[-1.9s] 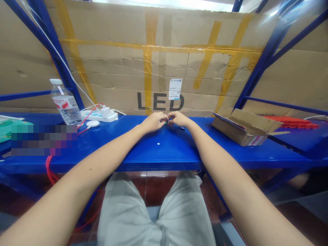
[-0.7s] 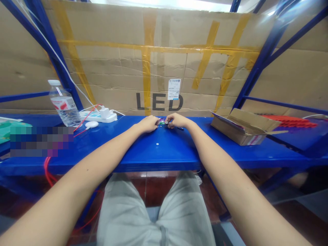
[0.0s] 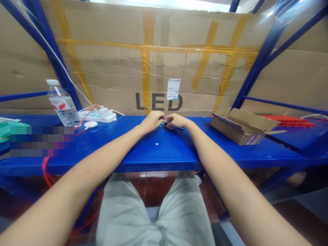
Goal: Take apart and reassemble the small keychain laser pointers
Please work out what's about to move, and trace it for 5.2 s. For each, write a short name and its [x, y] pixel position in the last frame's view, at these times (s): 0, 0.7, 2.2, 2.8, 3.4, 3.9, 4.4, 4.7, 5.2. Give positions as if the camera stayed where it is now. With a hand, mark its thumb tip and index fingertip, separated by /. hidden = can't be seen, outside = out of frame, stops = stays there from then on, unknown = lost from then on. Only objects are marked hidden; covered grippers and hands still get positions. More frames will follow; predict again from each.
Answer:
black laser pointer body: [163, 122] [160, 123] [163, 121] [162, 124] [161, 124] [161, 125] [160, 125] [157, 124] [159, 120]
left hand: [163, 120]/[165, 121] [159, 124]/[162, 126] [164, 122]/[166, 120] [153, 129]/[151, 129] [161, 115]/[161, 114] [164, 120]/[164, 119] [163, 119]/[159, 118] [161, 118]/[158, 118] [161, 122]/[162, 119]
right hand: [168, 128]/[166, 124] [168, 129]/[166, 125] [165, 128]/[164, 124] [163, 128]/[165, 125] [161, 129]/[163, 126] [163, 125]/[163, 122] [163, 118]/[165, 117] [163, 120]/[161, 119] [165, 122]/[160, 120]

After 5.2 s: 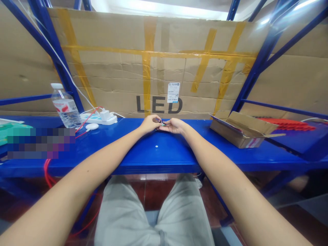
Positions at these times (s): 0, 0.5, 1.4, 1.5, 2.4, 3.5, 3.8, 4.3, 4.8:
right hand: [165, 124]/[160, 123] [163, 123]/[163, 122] [163, 121]/[163, 122] [163, 121]/[163, 122] [162, 124]/[164, 126] [161, 125]/[166, 127] stops

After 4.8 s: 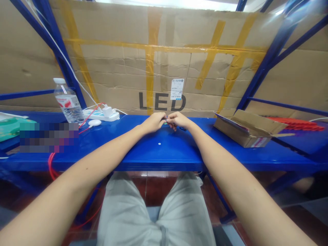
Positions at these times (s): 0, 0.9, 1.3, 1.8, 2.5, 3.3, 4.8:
black end cap with keychain: [183, 129] [183, 129] [183, 129] [180, 126] [163, 123] [164, 124] [171, 122]
left hand: [166, 121]/[166, 122] [166, 120]/[166, 122] [164, 119]/[166, 119] [163, 120]/[165, 119] [157, 122]/[160, 123] [158, 124]/[163, 124] [163, 118]/[164, 115]
right hand: [165, 121]/[170, 124] [169, 122]/[170, 122] [172, 119]/[171, 121] [179, 130]/[180, 128] [165, 126]/[164, 125] [166, 126]/[162, 127] [165, 118]/[165, 119]

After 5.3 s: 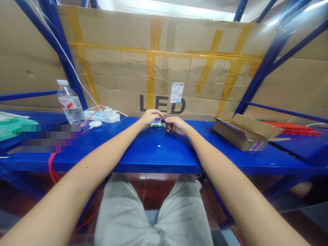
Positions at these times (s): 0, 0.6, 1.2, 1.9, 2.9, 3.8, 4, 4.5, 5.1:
black laser pointer body: [164, 121] [161, 119] [161, 120] [160, 119] [161, 119] [162, 119] [162, 118] [160, 125] [160, 126]
left hand: [162, 117]/[164, 117] [151, 99]/[164, 108] [150, 99]/[165, 110] [150, 99]/[164, 110] [149, 100]/[164, 110] [151, 100]/[164, 111] [160, 107]/[162, 112] [157, 127]/[158, 125] [155, 126]/[155, 126]
right hand: [165, 122]/[165, 122] [162, 121]/[168, 121] [161, 121]/[168, 122] [161, 121]/[167, 122] [162, 119]/[167, 121] [163, 120]/[167, 122] [164, 121]/[164, 120] [167, 128]/[164, 123] [171, 126]/[167, 125]

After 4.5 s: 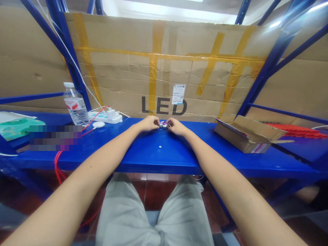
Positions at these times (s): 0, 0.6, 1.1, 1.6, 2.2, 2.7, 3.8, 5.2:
left hand: [158, 128]/[159, 126] [157, 127]/[156, 127] [148, 127]/[146, 126] [147, 128]/[147, 126] [158, 124]/[160, 125] [163, 132]/[163, 131] [165, 126]/[163, 127] [163, 125]/[161, 125]
right hand: [169, 129]/[166, 124] [172, 127]/[169, 126] [172, 130]/[172, 131] [172, 130]/[172, 131] [172, 128]/[171, 129] [167, 132]/[164, 129] [167, 127]/[167, 128] [169, 123]/[162, 124]

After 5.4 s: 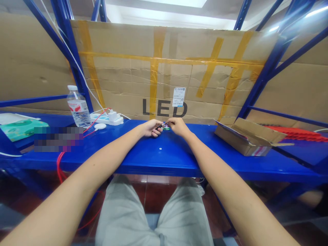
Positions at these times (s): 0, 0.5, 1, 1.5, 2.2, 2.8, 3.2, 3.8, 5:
black end cap with keychain: [167, 124] [169, 128] [169, 128] [169, 129] [168, 129] [168, 129] [169, 129] [168, 129] [164, 131]
left hand: [164, 124]/[162, 126] [160, 133]/[160, 133] [160, 132]/[161, 133] [153, 131]/[156, 132] [151, 132]/[153, 132] [153, 130]/[155, 133] [155, 131]/[156, 133] [154, 132]/[155, 133] [155, 133]/[156, 135]
right hand: [170, 124]/[164, 125] [171, 129]/[168, 131] [169, 129]/[168, 131] [169, 129]/[167, 131] [169, 129]/[168, 131] [168, 130]/[169, 132] [169, 127]/[168, 125] [167, 129]/[167, 130] [165, 133]/[164, 135]

